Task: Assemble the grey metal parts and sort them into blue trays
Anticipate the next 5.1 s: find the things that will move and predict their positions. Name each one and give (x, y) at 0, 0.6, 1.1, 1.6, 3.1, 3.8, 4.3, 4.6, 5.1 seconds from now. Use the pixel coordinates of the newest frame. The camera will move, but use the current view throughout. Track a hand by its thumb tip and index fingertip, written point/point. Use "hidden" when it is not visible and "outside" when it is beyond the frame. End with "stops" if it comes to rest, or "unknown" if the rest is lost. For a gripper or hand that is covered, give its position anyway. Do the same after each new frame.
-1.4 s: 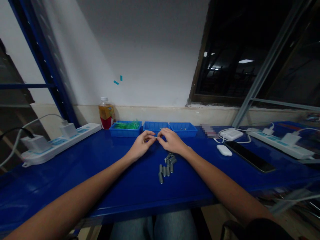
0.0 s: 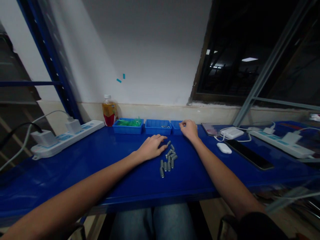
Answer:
left hand: (166, 147)/(168, 140) (170, 146)/(172, 144) (159, 133)/(157, 128) (159, 133)/(160, 133) (164, 140)/(165, 142) (160, 135)/(160, 137) (160, 134)/(160, 135) (161, 134)/(160, 135) (158, 132)/(158, 136)
right hand: (181, 124)/(181, 126) (175, 121)/(175, 122) (160, 138)/(159, 135) (161, 132)/(161, 133) (158, 126)/(157, 125) (163, 137)/(160, 135) (163, 135)/(161, 134) (163, 135)/(161, 136) (161, 135)/(160, 134)

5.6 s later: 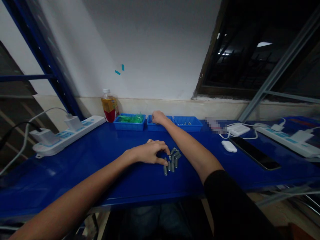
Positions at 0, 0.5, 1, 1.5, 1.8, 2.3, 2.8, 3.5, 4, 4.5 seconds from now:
grey metal sleeve: (166, 171) (166, 171) (166, 171) (166, 171) (166, 171) (166, 171) (166, 171) (166, 171) (165, 164) (158, 140)
grey metal sleeve: (166, 161) (160, 151) (162, 138) (161, 138) (162, 137) (163, 138) (159, 137) (160, 135) hidden hidden
left hand: (167, 165)/(169, 157) (160, 152)/(164, 152) (160, 138)/(160, 137) (162, 141)/(163, 140) (162, 139)/(162, 139) (162, 139)/(161, 140) (158, 134)/(157, 140) (159, 136)/(159, 137) (162, 160)/(164, 158) (157, 135)/(154, 142)
right hand: (154, 122)/(154, 121) (164, 134)/(163, 134) (164, 141)/(163, 138) (164, 139)/(165, 141) (164, 137)/(165, 140) (168, 129)/(172, 124) (160, 143)/(160, 137) (161, 136)/(161, 135) (174, 124)/(174, 121) (160, 142)/(159, 138)

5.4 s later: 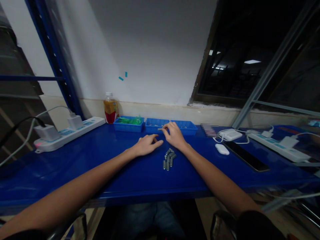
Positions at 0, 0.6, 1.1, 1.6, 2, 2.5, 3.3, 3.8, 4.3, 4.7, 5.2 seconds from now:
grey metal sleeve: (165, 165) (157, 150) (157, 136) hidden hidden hidden hidden hidden hidden hidden hidden
left hand: (163, 143)/(161, 137) (157, 151)/(159, 149) (155, 134)/(155, 141) (165, 148)/(170, 147) (163, 145)/(164, 146) (162, 147)/(162, 147) (162, 137)/(162, 136) (166, 145)/(171, 142) (161, 136)/(159, 133) (170, 146)/(171, 145) (169, 142)/(170, 143)
right hand: (163, 129)/(163, 130) (167, 130)/(167, 130) (158, 137)/(158, 137) (169, 127)/(168, 126) (172, 147)/(167, 146) (168, 144)/(168, 144) (162, 133)/(162, 133) (178, 122)/(178, 120) (162, 140)/(160, 137) (179, 121)/(179, 120) (172, 132)/(169, 130)

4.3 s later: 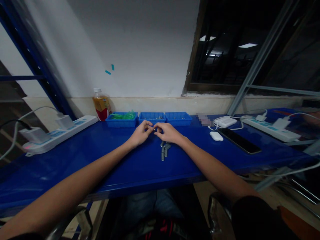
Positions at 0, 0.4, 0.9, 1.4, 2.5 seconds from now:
left hand: (154, 129)/(153, 127) (164, 138)/(165, 137) (163, 134)/(164, 135) (158, 123)/(155, 123) (152, 136)/(154, 137)
right hand: (156, 133)/(154, 130) (171, 112)/(172, 111) (165, 124)/(163, 123) (160, 125)/(158, 126) (157, 139)/(156, 136)

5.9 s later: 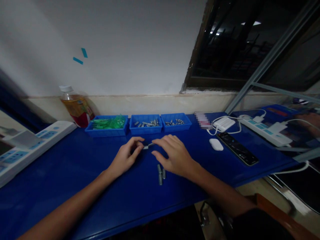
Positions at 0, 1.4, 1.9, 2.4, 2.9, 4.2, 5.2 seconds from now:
grey metal sleeve: (159, 169) (159, 169) (159, 169) (159, 169) (159, 169) (159, 169) (153, 165)
left hand: (142, 148)/(143, 142) (142, 147)/(144, 145) (144, 151)/(146, 151) (145, 153)/(147, 154) (145, 153)/(147, 156) (147, 143)/(148, 146) (153, 166)/(154, 165)

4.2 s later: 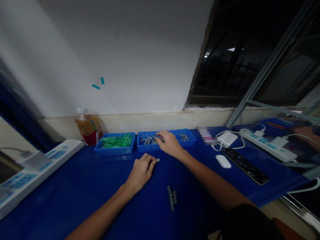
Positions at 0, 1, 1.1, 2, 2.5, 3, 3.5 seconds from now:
grey metal sleeve: (171, 204) (171, 204) (171, 204) (171, 207) (152, 160) hidden hidden
grey metal sleeve: (175, 197) (175, 197) (175, 197) (175, 197) (175, 197) (175, 197) (158, 168)
grey metal sleeve: (170, 191) (163, 184) (157, 172) hidden hidden hidden hidden
left hand: (156, 160)/(157, 163) (165, 186)/(165, 185) (161, 175)/(159, 175) (172, 201)/(177, 185) (154, 164)/(150, 160) (170, 185)/(169, 174) (156, 171)/(159, 169)
right hand: (156, 140)/(155, 137) (168, 161)/(165, 156) (166, 166)/(163, 158) (157, 138)/(160, 134) (156, 170)/(152, 165) (160, 144)/(162, 140) (157, 158)/(154, 156)

